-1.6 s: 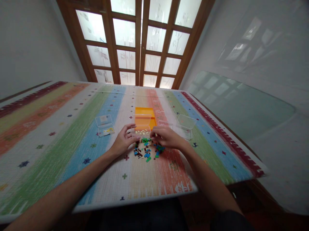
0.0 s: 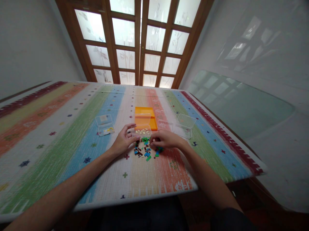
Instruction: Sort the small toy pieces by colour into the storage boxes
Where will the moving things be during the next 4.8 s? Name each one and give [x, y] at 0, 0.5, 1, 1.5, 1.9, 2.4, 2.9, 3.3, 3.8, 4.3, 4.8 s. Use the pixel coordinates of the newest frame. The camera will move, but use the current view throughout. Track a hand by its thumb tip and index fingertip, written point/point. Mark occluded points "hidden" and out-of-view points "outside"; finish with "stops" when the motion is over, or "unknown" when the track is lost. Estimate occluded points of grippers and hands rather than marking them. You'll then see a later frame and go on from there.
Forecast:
right hand: [153, 145]/[151, 147] [152, 133]/[150, 134] [154, 145]/[151, 146] [147, 134]/[148, 135] [139, 135]/[138, 135] [150, 143]/[150, 144] [142, 138]/[138, 140] [142, 142]/[139, 139] [144, 141]/[141, 141] stops

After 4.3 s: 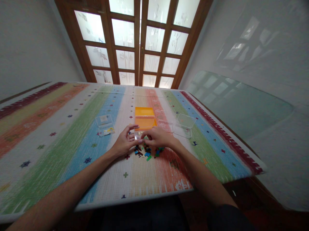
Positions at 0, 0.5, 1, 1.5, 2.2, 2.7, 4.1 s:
right hand: [144, 142]/[141, 141] [144, 140]/[143, 141] [143, 139]/[142, 140] [145, 136]/[142, 136] [153, 144]/[149, 145] [150, 145]/[149, 146] [145, 136]/[143, 137]

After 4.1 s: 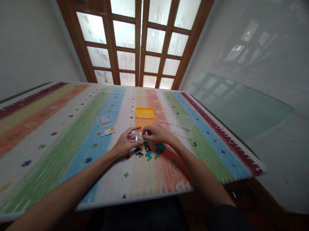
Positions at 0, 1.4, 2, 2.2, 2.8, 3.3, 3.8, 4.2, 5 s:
right hand: [145, 137]/[143, 137] [151, 150]/[147, 151] [152, 149]/[147, 150] [152, 149]/[147, 150] [149, 137]/[147, 137] [147, 140]/[146, 140] [147, 137]/[147, 137] [146, 153]/[145, 154] [148, 135]/[147, 137]

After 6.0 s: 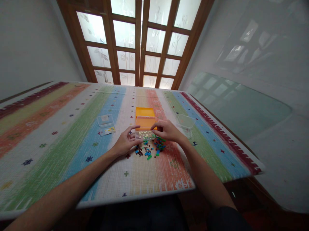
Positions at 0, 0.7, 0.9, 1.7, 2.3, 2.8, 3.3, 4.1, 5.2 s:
clear hinged plastic box with white pieces: [144, 132] [143, 128] [138, 125] [121, 123] [125, 123] [126, 120] stops
left hand: [144, 141]/[140, 128] [139, 137]/[135, 123] [137, 135]/[133, 121] [101, 111]/[97, 112] [113, 117]/[110, 116] [125, 130]/[126, 131] [128, 130]/[129, 127] [138, 133]/[141, 133] [137, 133]/[141, 133]
right hand: [154, 131]/[151, 132] [149, 136]/[149, 135] [146, 133]/[144, 132] [130, 128]/[130, 130] [137, 129]/[135, 125] [157, 130]/[155, 130] [161, 130]/[157, 126] [165, 143]/[162, 142] [164, 143]/[164, 141]

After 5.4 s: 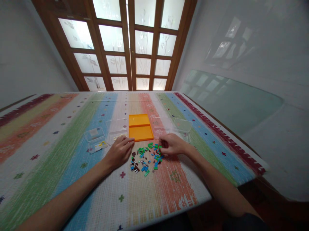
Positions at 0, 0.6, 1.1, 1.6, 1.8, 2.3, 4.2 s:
small green toy brick: hidden [147, 135] [140, 133] stops
left hand: [132, 145]/[136, 145] [133, 145]/[136, 147] [133, 146]/[136, 147] [133, 146]/[135, 147] [133, 146]/[135, 146] [137, 152]/[142, 150] [136, 151]/[141, 150]
right hand: [161, 150]/[161, 148] [148, 137]/[147, 136] [142, 135]/[140, 135] [144, 133]/[142, 132] [145, 132]/[142, 132] [147, 131]/[145, 132] unknown

